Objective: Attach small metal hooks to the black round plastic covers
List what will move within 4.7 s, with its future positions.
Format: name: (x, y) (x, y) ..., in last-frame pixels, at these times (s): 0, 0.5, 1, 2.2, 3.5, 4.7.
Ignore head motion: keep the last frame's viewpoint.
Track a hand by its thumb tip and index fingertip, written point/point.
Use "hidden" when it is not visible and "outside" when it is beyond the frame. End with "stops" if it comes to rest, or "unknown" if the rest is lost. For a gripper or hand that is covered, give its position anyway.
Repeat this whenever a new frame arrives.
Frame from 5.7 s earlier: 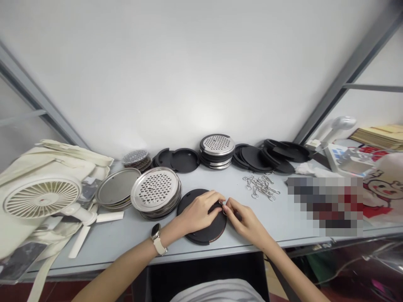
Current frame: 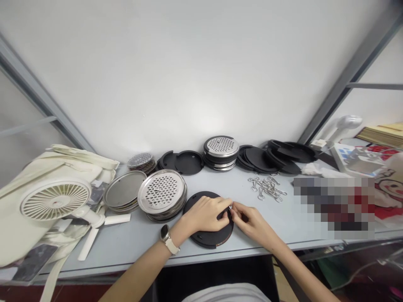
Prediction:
left hand: (225, 214)/(228, 209) (225, 210)/(229, 205) (222, 204)/(226, 205) (225, 212)/(231, 213) (226, 214)/(234, 210) (228, 214)/(235, 207)

